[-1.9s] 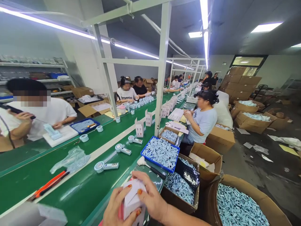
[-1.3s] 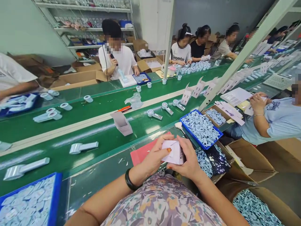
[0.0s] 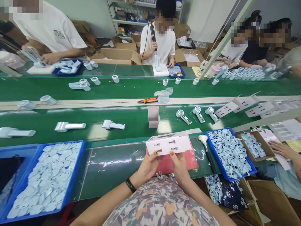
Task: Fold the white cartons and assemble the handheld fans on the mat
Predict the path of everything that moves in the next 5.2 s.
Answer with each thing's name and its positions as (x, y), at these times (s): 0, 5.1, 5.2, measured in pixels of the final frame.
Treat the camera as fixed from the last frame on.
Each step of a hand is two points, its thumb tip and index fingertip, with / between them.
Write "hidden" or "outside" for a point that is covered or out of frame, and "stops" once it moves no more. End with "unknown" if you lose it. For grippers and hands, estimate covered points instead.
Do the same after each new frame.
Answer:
white folding carton: (168, 145) (196, 108) (196, 108)
light blue handheld fan: (113, 126) (172, 156) (171, 157)
left hand: (158, 151)/(158, 144) (173, 156)/(175, 153) (167, 159)/(171, 156)
right hand: (170, 152)/(173, 142) (178, 157)/(175, 152) (180, 157)/(176, 152)

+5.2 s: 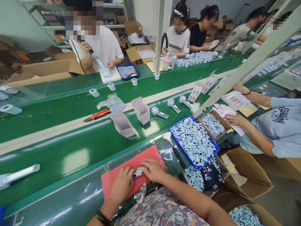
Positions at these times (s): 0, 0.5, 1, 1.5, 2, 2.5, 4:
light blue handheld fan: (139, 172) (109, 140) (115, 131) stops
light blue handheld fan: (18, 176) (18, 176) outside (25, 181) (129, 178) (127, 179) (110, 153)
small light blue handle cover: hidden hidden (164, 140) (144, 164) (146, 169) (139, 171) hidden
left hand: (129, 180)/(135, 173) (98, 138)/(105, 136) (22, 179)/(32, 164) (34, 184)/(38, 177) (139, 175)/(136, 171) (137, 172)/(137, 172) (102, 155)/(107, 152)
right hand: (143, 171)/(140, 166) (179, 126)/(184, 126) (163, 143)/(165, 141) (145, 166)/(145, 165) (146, 169)/(145, 168) (141, 169)/(140, 171) (177, 138)/(176, 136)

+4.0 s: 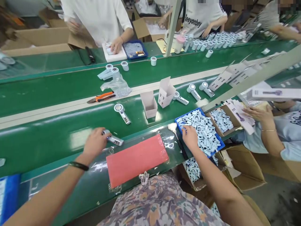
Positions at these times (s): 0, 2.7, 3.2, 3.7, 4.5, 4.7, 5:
light blue handheld fan: (112, 139) hidden (120, 120) stops
light blue handheld fan: hidden hidden (135, 158) (137, 159) (127, 147) (140, 151) (142, 156)

